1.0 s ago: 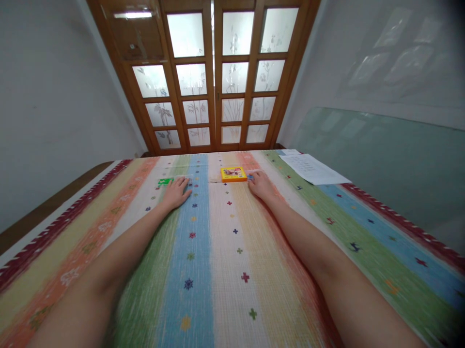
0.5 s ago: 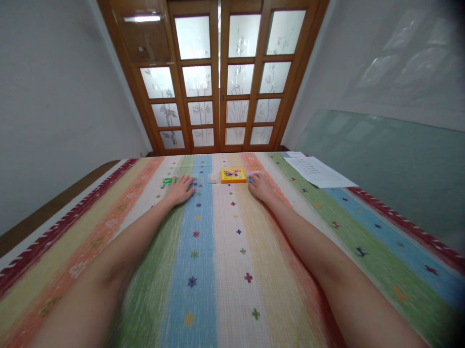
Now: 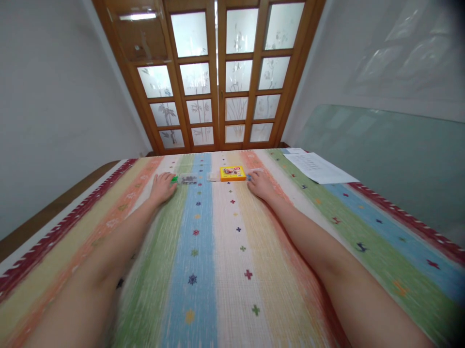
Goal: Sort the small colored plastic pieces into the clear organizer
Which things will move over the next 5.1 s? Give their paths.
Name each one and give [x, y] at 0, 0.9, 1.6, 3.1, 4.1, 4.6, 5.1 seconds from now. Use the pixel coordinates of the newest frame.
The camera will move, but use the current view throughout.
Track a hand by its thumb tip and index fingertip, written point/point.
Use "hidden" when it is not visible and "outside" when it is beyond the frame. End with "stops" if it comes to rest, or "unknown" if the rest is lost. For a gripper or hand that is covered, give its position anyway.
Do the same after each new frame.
clear box of green pieces: [171, 180] [172, 181] [183, 180] [207, 175] stops
clear box of dark pieces: [189, 180] [189, 180] [200, 179] [224, 174] stops
small clear box: [214, 177] [211, 177] [214, 177] [238, 172] stops
yellow box with picture lid: [232, 173] [230, 173] [233, 173] [256, 169] stops
clear box for blue pieces: [251, 176] [247, 176] [251, 176] [279, 173] stops
left hand: [176, 184]/[176, 175] [173, 190]/[176, 180] [193, 191]/[191, 178] [216, 187]/[214, 174] [217, 209]/[215, 193] unknown
right hand: [249, 182]/[248, 175] [247, 183]/[246, 176] [250, 181]/[248, 175] [256, 176]/[253, 172] [219, 209]/[220, 193] stops

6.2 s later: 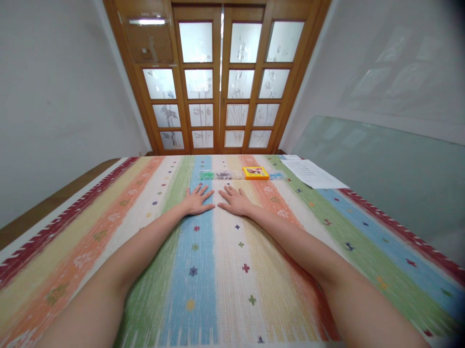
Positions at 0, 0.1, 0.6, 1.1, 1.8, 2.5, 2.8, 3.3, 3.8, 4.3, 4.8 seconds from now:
clear box of green pieces: [207, 176] [207, 176] [207, 176] [207, 176] [207, 176] [207, 176] [207, 176] [207, 176] [209, 175] [206, 175] [169, 181]
clear box of dark pieces: [224, 175] [224, 175] [224, 175] [224, 175] [224, 175] [224, 175] [224, 175] [224, 175] [224, 175] [221, 174] [186, 180]
small clear box: [238, 175] [238, 175] [238, 175] [238, 175] [238, 175] [238, 175] [238, 175] [238, 175] [238, 175] [234, 174] [203, 180]
yellow box with picture lid: [256, 173] [256, 173] [256, 173] [256, 173] [256, 173] [256, 173] [256, 173] [256, 173] [256, 173] [252, 171] [222, 177]
clear box for blue pieces: [276, 175] [276, 175] [276, 175] [276, 175] [276, 175] [276, 175] [276, 175] [276, 175] [276, 175] [271, 172] [242, 179]
right hand: [218, 205]/[220, 191] [218, 206]/[219, 192] [219, 208]/[220, 193] [219, 210]/[218, 193] [219, 208]/[219, 192] [221, 207]/[219, 194] [221, 207]/[219, 194] [220, 208]/[218, 194] [257, 172]/[259, 170] [264, 174]/[269, 171] [237, 183]/[241, 176]

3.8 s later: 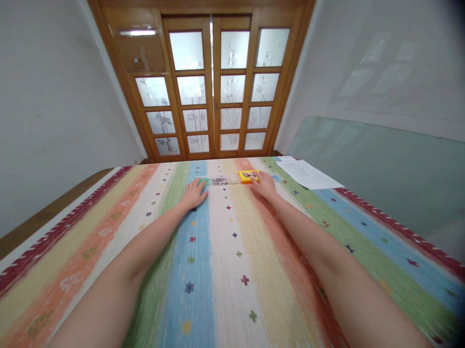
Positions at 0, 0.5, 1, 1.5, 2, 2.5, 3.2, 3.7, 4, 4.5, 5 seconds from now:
clear box of green pieces: [203, 182] [201, 182] [164, 190] [165, 192] [158, 192] stops
clear box of dark pieces: [219, 181] [216, 181] [181, 189] [176, 191] stops
small clear box: [233, 179] [230, 180] [197, 188] [191, 190] stops
yellow box with picture lid: [250, 177] [247, 177] [217, 184] [211, 186] stops
clear box for blue pieces: [275, 178] [266, 176] [237, 185] [234, 188] [225, 188] [204, 194] [207, 193] [203, 197] [200, 195] stops
bunch of blue plastic pieces: hidden hidden hidden hidden hidden hidden [207, 195] [203, 201] [198, 198] [201, 210] [201, 210]
left hand: [208, 193]/[205, 182] [202, 189]/[200, 181] [166, 195]/[165, 189] [170, 193]/[170, 183] [210, 200]/[210, 187] [207, 199]/[201, 192] [212, 199]/[208, 192] [199, 206]/[202, 188] [191, 202]/[202, 184] [193, 200]/[205, 186] [205, 201]/[198, 183]
right hand: [253, 177]/[254, 174] [260, 178]/[265, 175] [233, 189]/[237, 181] [240, 193]/[238, 185] [230, 195]/[228, 184] [208, 196]/[210, 185] [214, 191]/[215, 185] [214, 191]/[211, 190] [211, 197]/[207, 192] [212, 198]/[208, 186] [207, 203]/[206, 184]

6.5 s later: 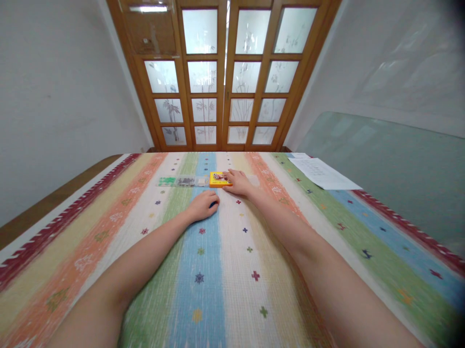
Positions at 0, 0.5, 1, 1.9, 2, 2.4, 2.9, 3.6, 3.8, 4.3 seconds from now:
yellow box with picture lid: [222, 179] [221, 181] [217, 182] [210, 179] [211, 179] [211, 178] [211, 176] [214, 176] stops
left hand: [217, 206]/[220, 207] [210, 192]/[210, 188] [207, 186]/[207, 175] [196, 185]/[195, 174] [195, 184]/[194, 174] [195, 183]/[193, 173] [192, 179]/[189, 172] [194, 179]/[192, 170] stops
right hand: [224, 188]/[224, 174] [224, 193]/[223, 177] [219, 188]/[220, 174] [226, 180]/[217, 177] [227, 180]/[219, 180] [229, 178]/[221, 180] [230, 178]/[222, 181] [235, 171]/[226, 180] [236, 171]/[229, 178] [232, 167]/[227, 174]

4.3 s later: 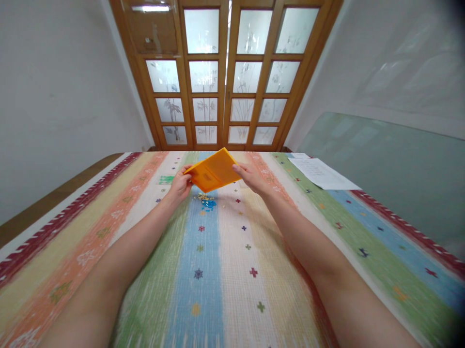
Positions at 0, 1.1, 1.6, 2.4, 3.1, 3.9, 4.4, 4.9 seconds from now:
small clear box: hidden [201, 180] [201, 180] [201, 182] [208, 185] [211, 183] [209, 185] [210, 179]
yellow box with picture lid: [214, 171] [223, 172] [223, 176] stops
left hand: [195, 176]/[193, 168] [196, 180]/[196, 177] [190, 184]/[191, 181] [200, 183]/[199, 174] [211, 186]/[206, 180] [206, 188]/[209, 174] [200, 189]/[210, 178] [206, 184]/[209, 176]
right hand: [232, 165]/[226, 173] [225, 178]/[223, 171] [220, 182]/[218, 176] [206, 185]/[205, 178] [215, 189]/[211, 183] [221, 182]/[220, 174] [221, 187]/[214, 184] [221, 181]/[217, 174]

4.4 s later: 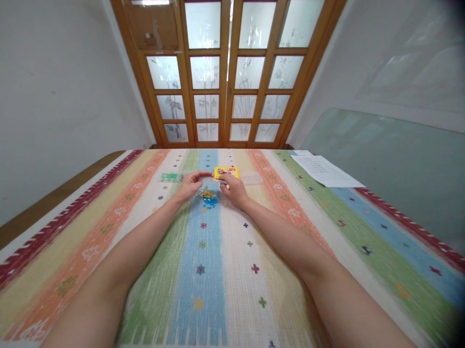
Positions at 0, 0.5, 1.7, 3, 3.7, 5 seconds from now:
clear box of dark pieces: [182, 177] [182, 177] [186, 178] [210, 181] [213, 183] [215, 183]
small clear box: [211, 183] [212, 177] [204, 175] hidden hidden hidden
left hand: [202, 186]/[212, 175] [208, 181]/[210, 173] [189, 184]/[189, 174] [215, 185]/[209, 173] [216, 187]/[210, 174] [208, 185]/[210, 172]
right hand: [223, 184]/[216, 181] [223, 178]/[219, 172] [210, 178]/[206, 176] [218, 185]/[213, 181] [220, 181]/[217, 174] [229, 174]/[225, 166]

